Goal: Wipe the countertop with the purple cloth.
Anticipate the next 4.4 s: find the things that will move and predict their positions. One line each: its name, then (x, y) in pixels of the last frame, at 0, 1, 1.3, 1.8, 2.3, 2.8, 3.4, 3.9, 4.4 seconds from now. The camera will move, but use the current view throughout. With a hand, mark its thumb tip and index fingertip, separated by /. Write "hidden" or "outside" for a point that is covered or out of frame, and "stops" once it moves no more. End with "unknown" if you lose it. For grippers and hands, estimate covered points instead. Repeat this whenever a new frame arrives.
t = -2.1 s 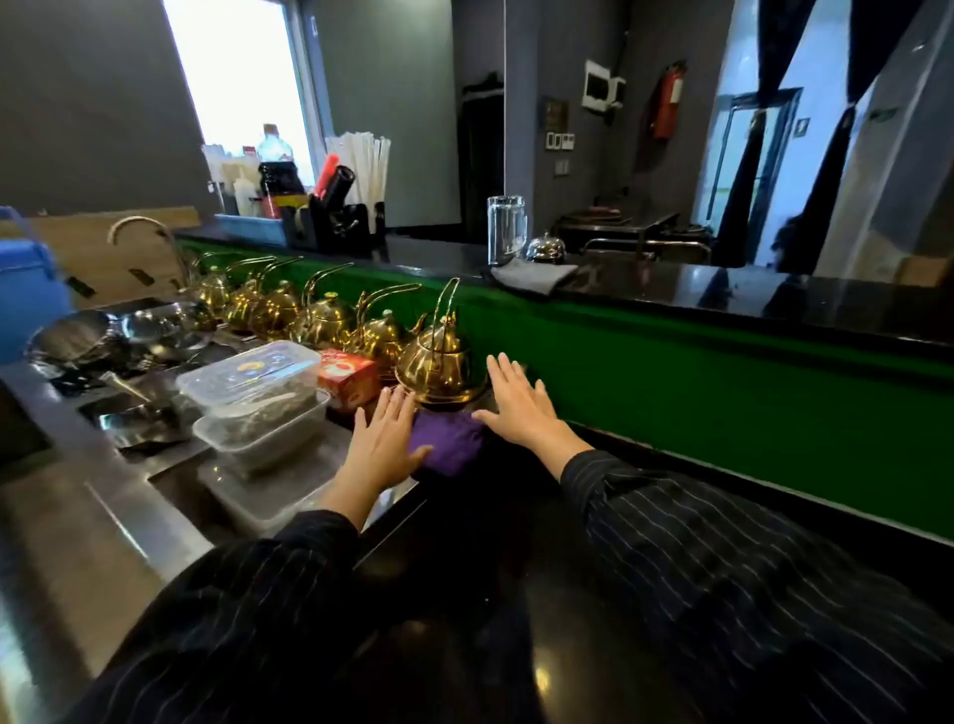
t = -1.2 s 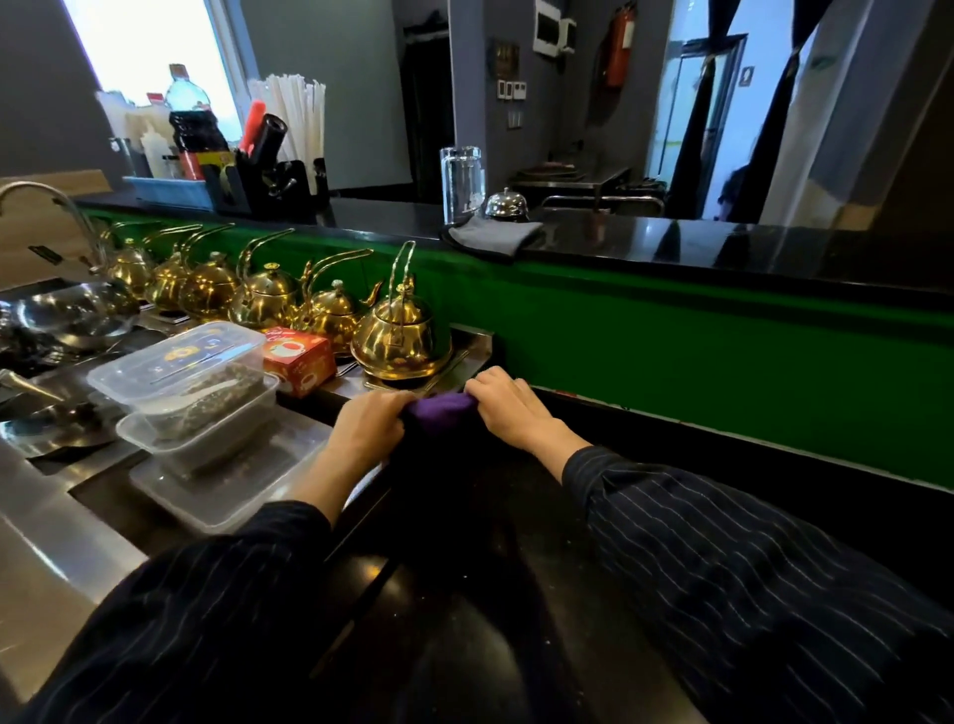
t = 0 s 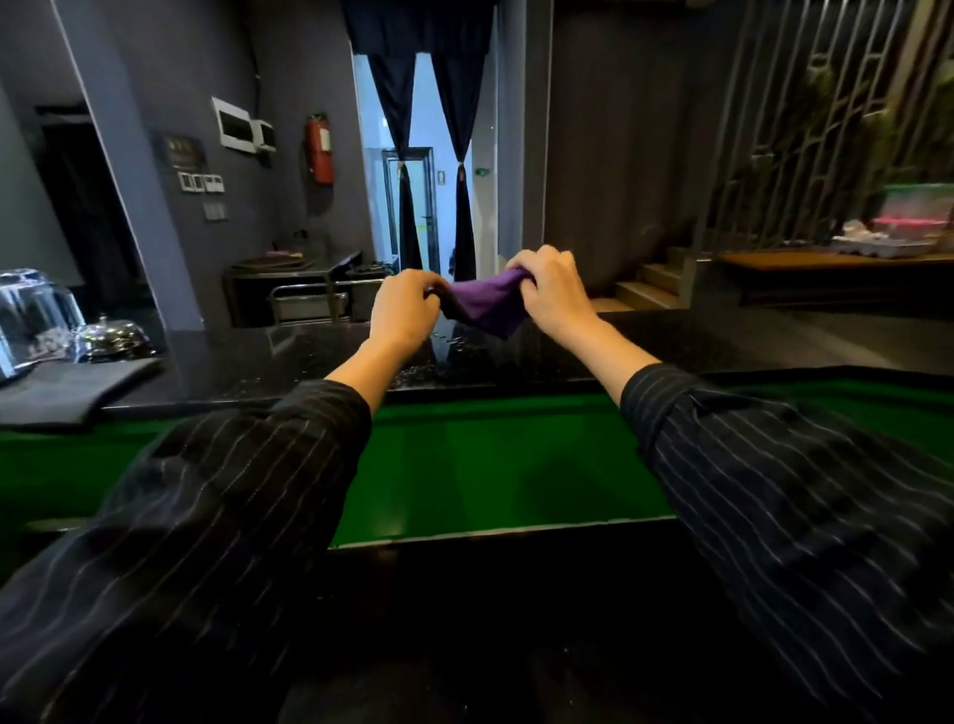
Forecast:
purple cloth: (484, 302) (450, 347) (438, 344) (433, 322) (462, 339) (382, 329) (382, 324) (378, 340) (338, 342)
left hand: (424, 299)/(447, 288) (362, 341)/(373, 332) (345, 346)/(360, 344) (348, 355)/(373, 352) (347, 355)/(372, 354) (343, 358)/(368, 354) (277, 364)/(305, 351) (271, 368)/(305, 361) (267, 356)/(284, 339)
right hand: (534, 278)/(512, 279) (419, 351)/(433, 353) (398, 349)/(411, 352) (390, 328)/(411, 324) (448, 350)/(447, 329) (362, 339)/(378, 328) (359, 328)/(383, 318) (366, 347)/(362, 335) (290, 354)/(300, 356)

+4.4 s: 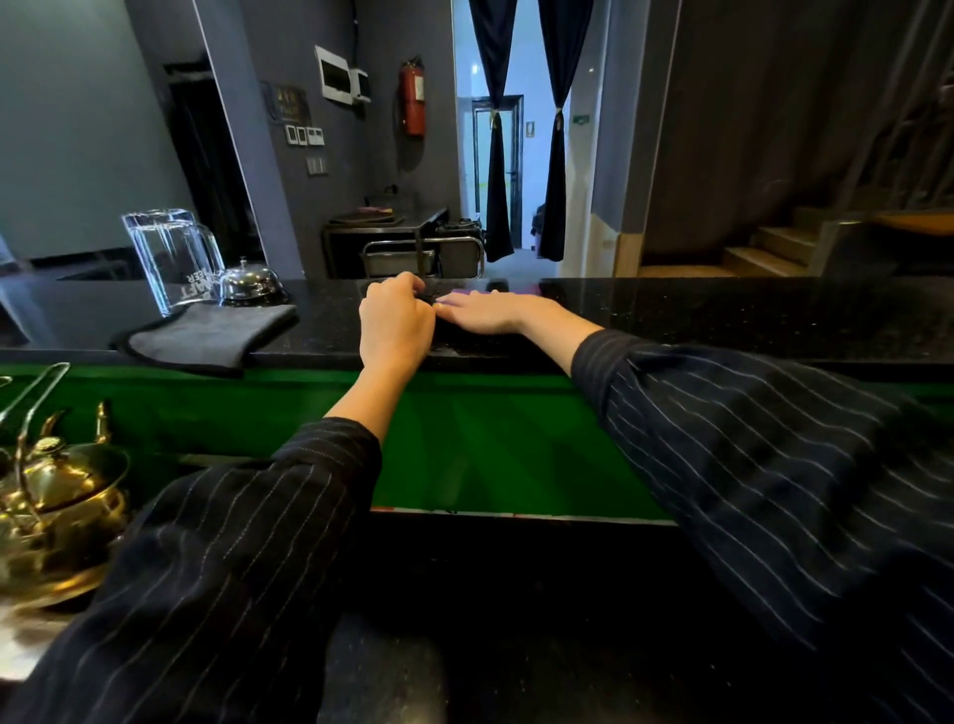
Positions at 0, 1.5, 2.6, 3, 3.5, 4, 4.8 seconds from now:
purple cloth: (480, 297) (505, 314) (844, 327) (740, 327) (720, 324) (710, 312) (623, 334)
left hand: (410, 308)/(422, 290) (451, 274)/(454, 309) (614, 324)/(601, 341) (620, 334)/(607, 348) (679, 344)/(647, 310) (665, 313)/(653, 299) (570, 307)/(582, 293)
right hand: (429, 308)/(431, 311) (434, 328)/(438, 312) (764, 327)/(768, 317) (664, 332)/(679, 322) (724, 335)/(705, 323) (741, 281)/(717, 270) (597, 359)/(611, 298)

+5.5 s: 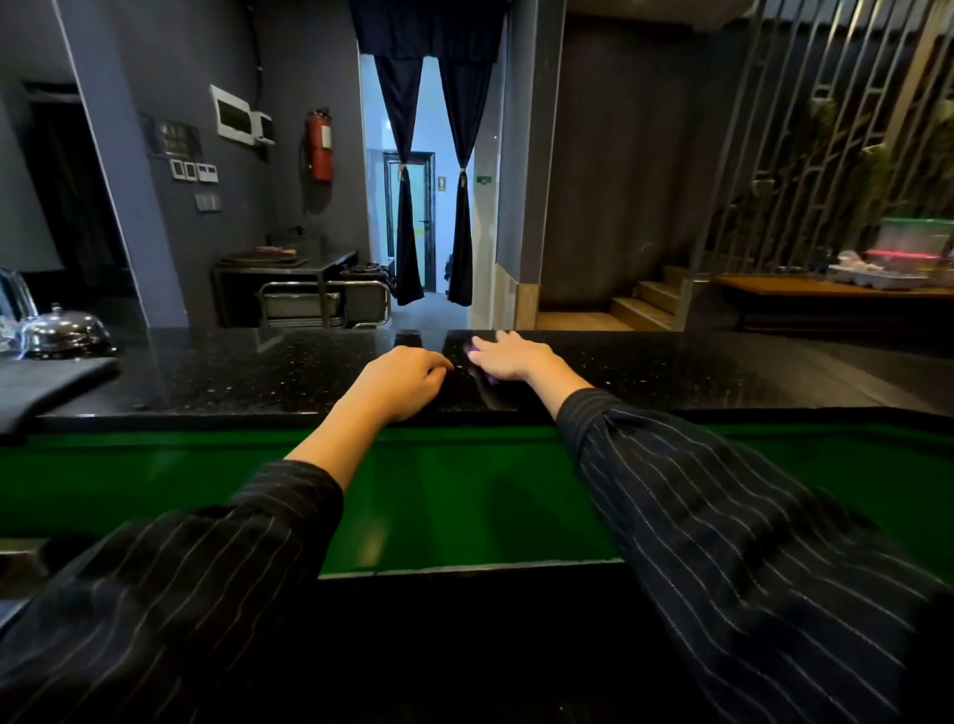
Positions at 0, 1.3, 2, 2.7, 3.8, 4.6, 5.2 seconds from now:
purple cloth: (483, 355) (526, 352) (442, 358) (269, 342) (402, 375) (399, 386) (571, 376)
left hand: (441, 365)/(453, 364) (345, 365)/(360, 369) (257, 360)/(278, 355) (205, 357)/(239, 355) (235, 346)/(260, 358) (348, 364)/(352, 370) (385, 385)/(385, 374)
right hand: (470, 352)/(475, 337) (507, 342)/(517, 333) (428, 347)/(430, 336) (235, 360)/(239, 343) (397, 367)/(397, 349) (388, 374)/(390, 355) (527, 375)/(542, 361)

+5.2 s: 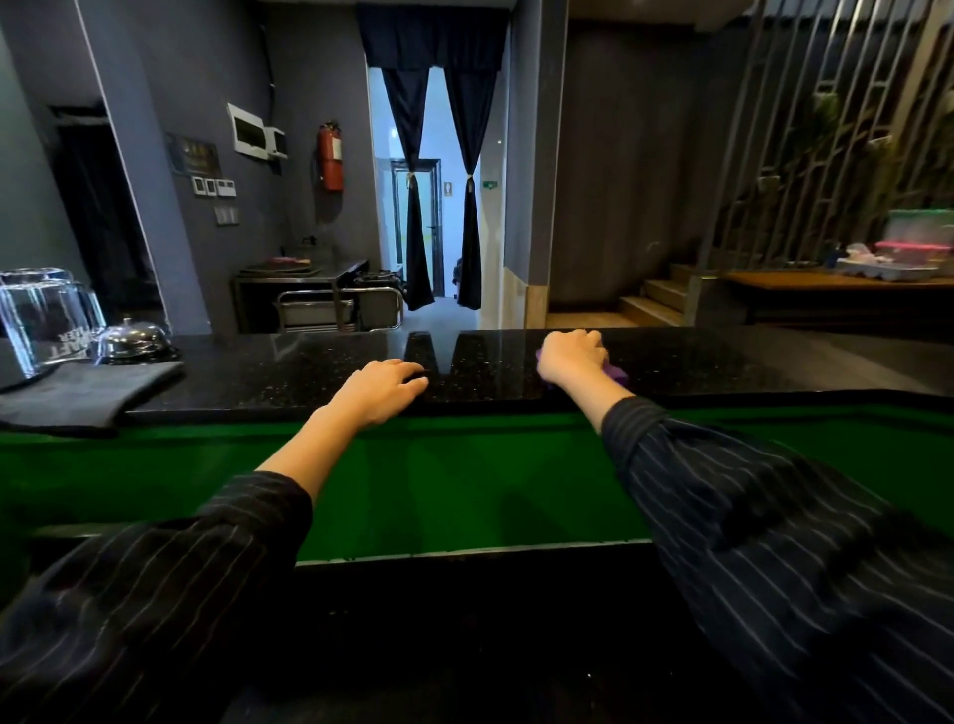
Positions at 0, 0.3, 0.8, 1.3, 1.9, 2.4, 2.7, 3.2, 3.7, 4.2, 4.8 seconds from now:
purple cloth: (589, 369) (488, 368) (658, 345) (526, 364) (497, 345) (519, 335) (408, 340) (381, 352) (363, 386) (485, 351) (474, 362)
left hand: (422, 380)/(419, 371) (418, 381)/(417, 372) (454, 379)/(457, 371) (456, 382)/(457, 374) (404, 365)/(413, 362) (339, 367)/(358, 360) (324, 358)/(345, 339) (291, 331)/(309, 322) (315, 339)/(333, 342) (361, 373)/(384, 376) (360, 374)/(379, 379)
right hand: (549, 368)/(561, 356) (462, 373)/(468, 375) (665, 331)/(647, 327) (530, 355)/(526, 351) (505, 356)/(503, 350) (526, 343)/(524, 333) (424, 349)/(408, 343) (383, 352)/(362, 350) (366, 387)/(331, 382) (497, 353)/(474, 338) (480, 359)/(456, 357)

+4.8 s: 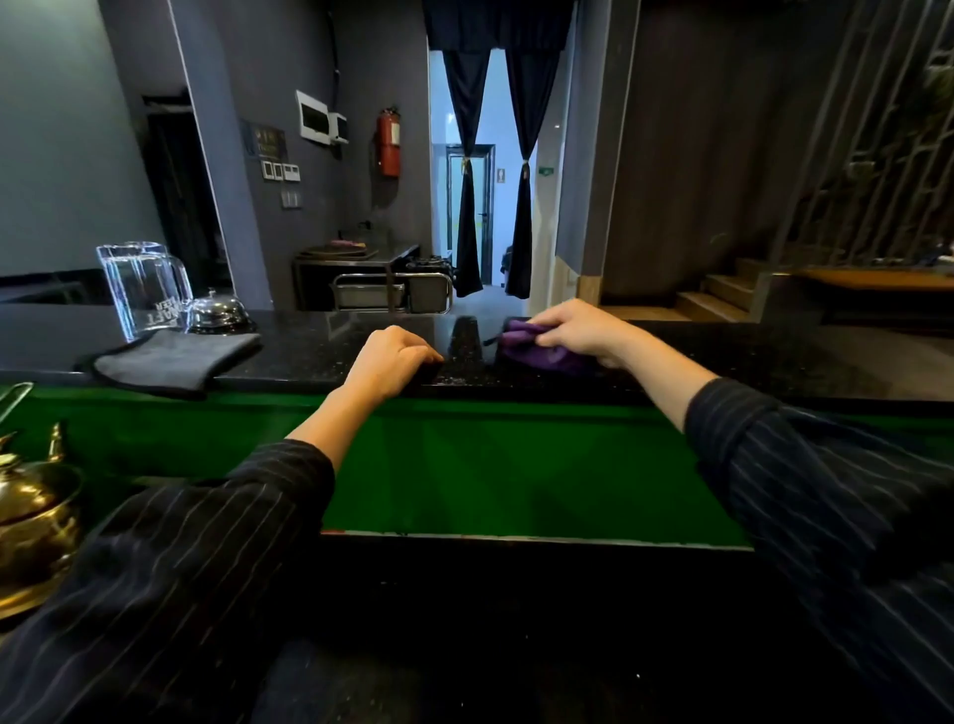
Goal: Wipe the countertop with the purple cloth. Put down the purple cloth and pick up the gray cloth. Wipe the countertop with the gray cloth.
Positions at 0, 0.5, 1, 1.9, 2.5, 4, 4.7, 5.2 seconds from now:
purple cloth: (540, 348) (571, 369) (388, 376) (60, 655) outside (26, 685) (26, 685) hidden
gray cloth: (171, 360) (171, 360) (171, 360) (171, 360) (171, 360) (185, 355) (244, 353) (544, 339)
left hand: (427, 353)/(443, 360) (396, 354)/(414, 352) (332, 389)/(355, 360) (19, 653)/(21, 642) outside/(9, 655) (141, 400)/(168, 356) (176, 360)/(199, 341) (454, 321)/(453, 299)
right hand: (546, 345)/(521, 342) (546, 368)/(552, 370) (407, 382)/(382, 374) (115, 634)/(110, 588) outside/(38, 618) (213, 398)/(188, 343) (290, 329)/(273, 335) (594, 259)/(564, 261)

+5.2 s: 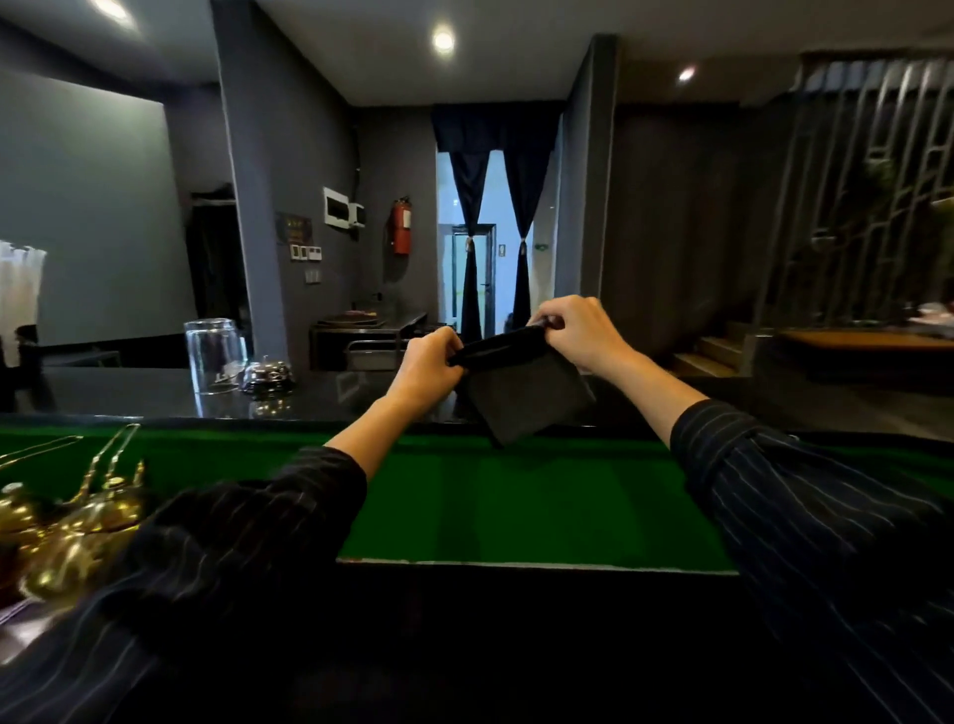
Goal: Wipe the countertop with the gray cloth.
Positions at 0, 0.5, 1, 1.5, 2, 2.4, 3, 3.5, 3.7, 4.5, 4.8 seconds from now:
gray cloth: (522, 385) (663, 396) (683, 411) (618, 392) (661, 386) (654, 384) (601, 377) (623, 386) (694, 393) (574, 405) (594, 396)
left hand: (457, 373)/(456, 357) (591, 406)/(581, 387) (603, 396)/(598, 394) (589, 395)/(589, 394) (588, 393)/(589, 388) (577, 400)/(583, 398) (576, 402)/(587, 395) (574, 405)/(588, 396) (577, 404)/(588, 398) (497, 396)/(506, 398) (471, 399)/(487, 401)
right hand: (552, 329)/(533, 331) (678, 375)/(665, 381) (627, 394)/(633, 389) (638, 403)/(599, 396) (631, 389)/(621, 391) (639, 386)/(629, 382) (587, 378)/(580, 375) (620, 393)/(603, 389) (655, 391)/(647, 383) (540, 411)/(521, 400) (569, 394)/(560, 387)

